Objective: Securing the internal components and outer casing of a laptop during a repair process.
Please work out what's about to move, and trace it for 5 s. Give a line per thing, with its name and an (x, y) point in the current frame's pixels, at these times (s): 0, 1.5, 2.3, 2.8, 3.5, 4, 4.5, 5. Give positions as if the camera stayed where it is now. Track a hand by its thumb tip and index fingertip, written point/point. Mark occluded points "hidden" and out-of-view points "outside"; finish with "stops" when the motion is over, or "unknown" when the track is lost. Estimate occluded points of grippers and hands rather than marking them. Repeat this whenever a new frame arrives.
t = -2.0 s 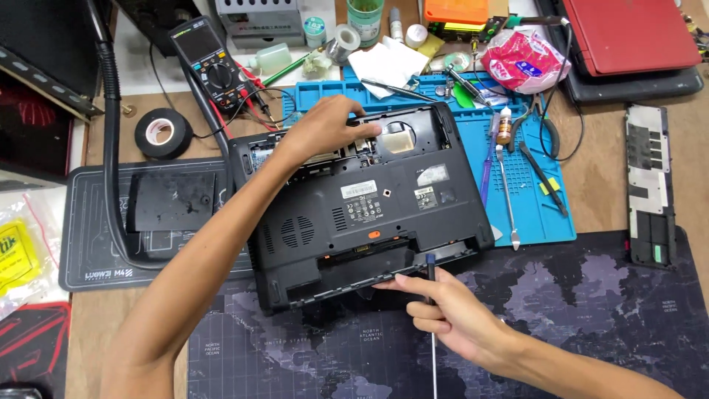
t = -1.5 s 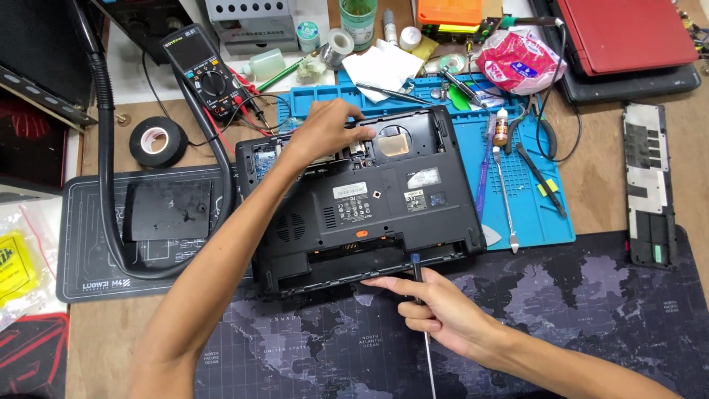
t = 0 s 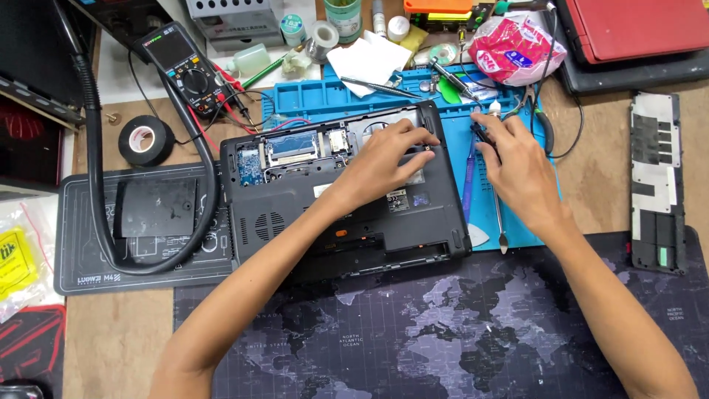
black laptop bottom cover panel: (657, 182) (664, 179) (687, 121) (488, 159) (320, 95) (299, 135) (300, 123) (304, 122)
black screwdriver with blue cap: (498, 158) (495, 185) stops
white label sticker: hidden hidden (611, 206) (455, 236) (420, 135) (380, 116) (366, 107) (371, 106)
left hand: (432, 154)/(436, 146) (630, 165)/(627, 155) outside/(650, 86) (461, 154)/(445, 148) (290, 124)/(266, 116) (231, 158)/(248, 134) (245, 153)/(250, 134) (244, 141)/(253, 133)
right hand: (482, 145)/(475, 116) (626, 143)/(677, 138) outside (526, 158)/(532, 97) (395, 171)/(387, 81) (364, 153)/(341, 120) (347, 139)/(334, 105) (361, 128)/(347, 112)

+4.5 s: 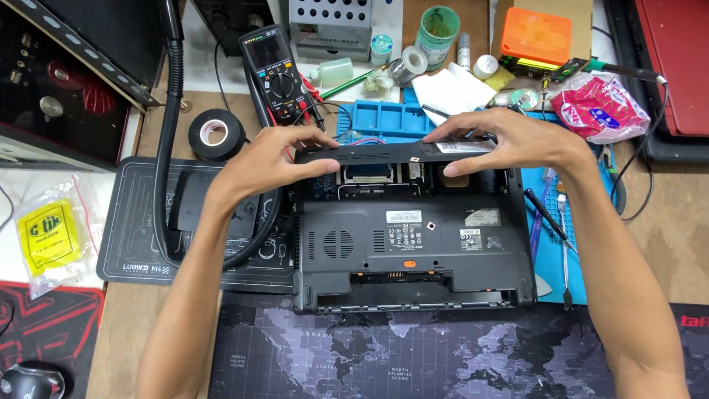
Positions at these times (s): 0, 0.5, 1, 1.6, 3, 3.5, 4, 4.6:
black laptop bottom cover panel: (399, 153) (399, 151) (404, 152) (404, 171) (407, 172) stops
white label sticker: (465, 146) (468, 145) (469, 148) (462, 168) (460, 175) stops
left hand: (337, 173)/(339, 152) (339, 161)/(340, 151) (341, 165)/(344, 151) (340, 199)/(338, 165) (306, 192)/(330, 165) (313, 191)/(332, 162) (388, 186)/(399, 161) (485, 175)/(483, 179)
right hand: (444, 176)/(427, 137) (456, 166)/(434, 145) (492, 166)/(475, 143) (494, 197)/(489, 168) (481, 232)/(493, 175) (475, 229)/(492, 175) (474, 222)/(482, 175) (473, 219)/(485, 183)

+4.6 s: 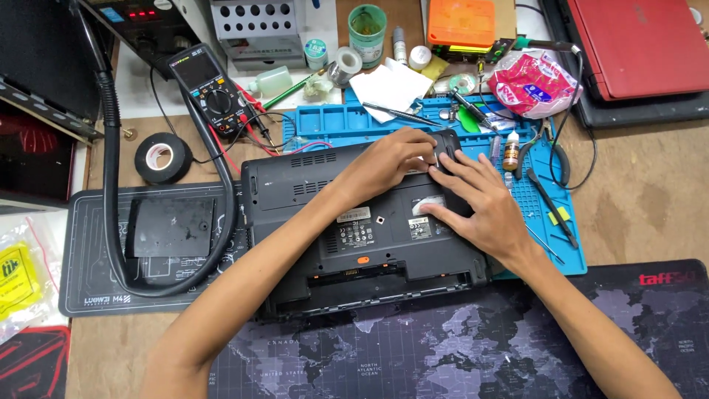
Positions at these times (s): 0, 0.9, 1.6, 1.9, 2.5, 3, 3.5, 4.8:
white label sticker: (414, 167) (415, 167) (408, 167) (406, 168) (394, 168) (384, 168) (373, 172) (364, 193)
left hand: (429, 162)/(427, 166) (425, 155)/(433, 166) (415, 155)/(428, 164) (411, 156)/(425, 163) (389, 158)/(392, 167) (368, 166)/(372, 177) (352, 174)/(357, 183) (359, 191)/(366, 195)
right hand: (423, 207)/(427, 170) (423, 203)/(433, 165) (424, 202)/(432, 166) (423, 202)/(433, 166) (424, 203)/(432, 166) (426, 200)/(433, 166) (425, 200)/(433, 166) (355, 207)/(357, 190)

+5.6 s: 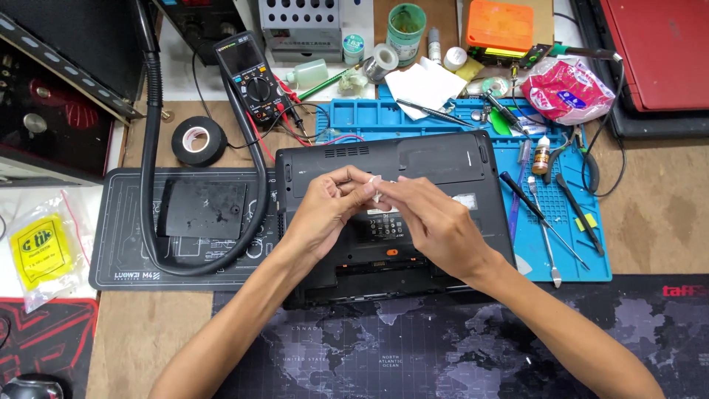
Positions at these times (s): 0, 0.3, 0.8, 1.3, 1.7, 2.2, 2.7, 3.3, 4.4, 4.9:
white label sticker: (377, 187) (376, 166) (363, 61) (377, 76) (356, 68) hidden hidden hidden hidden hidden
left hand: (377, 186)/(382, 181) (379, 164)/(390, 165) (287, 109)/(305, 101) (350, 188)/(359, 165) (382, 182)/(393, 158) (393, 184)/(409, 159) (463, 166)/(473, 141) (460, 175)/(473, 143) (486, 217)/(498, 197) (539, 283)/(530, 259)
right hand: (385, 199)/(370, 191) (379, 171)/(379, 165) (359, 79)/(364, 75) (386, 83)/(381, 84) (364, 72)/(356, 70) (481, 177)/(474, 163) (482, 195)/(479, 168) (480, 196)/(472, 178) (535, 197)/(528, 191) (522, 202)/(516, 199)

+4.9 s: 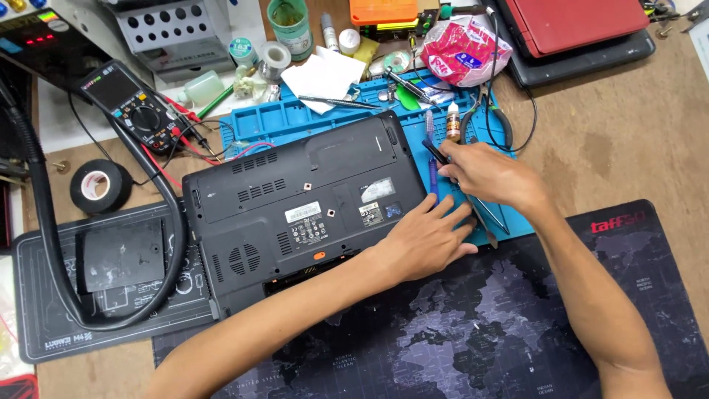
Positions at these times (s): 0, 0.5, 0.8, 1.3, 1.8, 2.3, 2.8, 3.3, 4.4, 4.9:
black screwdriver with blue cap: (465, 185) (473, 151) (445, 119) (257, 67) (280, 49) (280, 85) (246, 95) (242, 105) (232, 123) (409, 105)
left hand: (476, 249)/(467, 226) (465, 275)/(472, 222) (391, 249)/(403, 226) (292, 117)/(289, 116) (299, 102)/(297, 103) (245, 141)/(235, 143) (203, 161)/(185, 155) (211, 160)/(203, 155) (227, 168)/(226, 139) (390, 146)/(398, 122)
right hand: (449, 171)/(443, 169) (455, 151)/(452, 143) (440, 134)/(449, 115) (284, 62)/(282, 47) (306, 43)/(310, 27) (316, 69)/(325, 45) (307, 64)/(326, 36) (298, 80)/(315, 60) (297, 82)/(325, 48) (423, 83)/(458, 38)

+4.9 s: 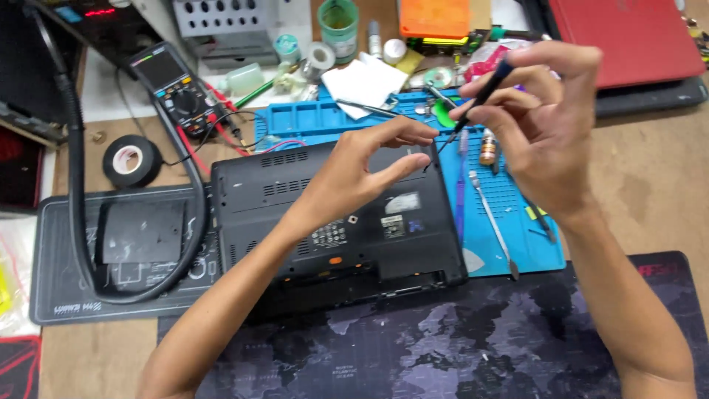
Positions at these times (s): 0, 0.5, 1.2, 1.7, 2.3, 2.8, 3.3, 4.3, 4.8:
black screwdriver with blue cap: (462, 122) (469, 120) (478, 114) (458, 121) (477, 121) (463, 118) (462, 132) (454, 126) (439, 119)
left hand: (428, 161)/(439, 137) (458, 150)/(454, 137) (472, 156)/(458, 133) (449, 131)/(455, 133) (470, 155)/(467, 136) (456, 140)/(468, 100) (449, 156)/(462, 143) (330, 118)/(325, 114) (326, 113)/(326, 116)
right hand: (472, 102)/(520, 60) (472, 116)/(504, 74) (454, 124)/(501, 93) (469, 112)/(478, 87) (460, 122)/(510, 95) (466, 114)/(485, 85) (458, 132)/(488, 110) (443, 128)/(480, 89) (437, 108)/(482, 68)

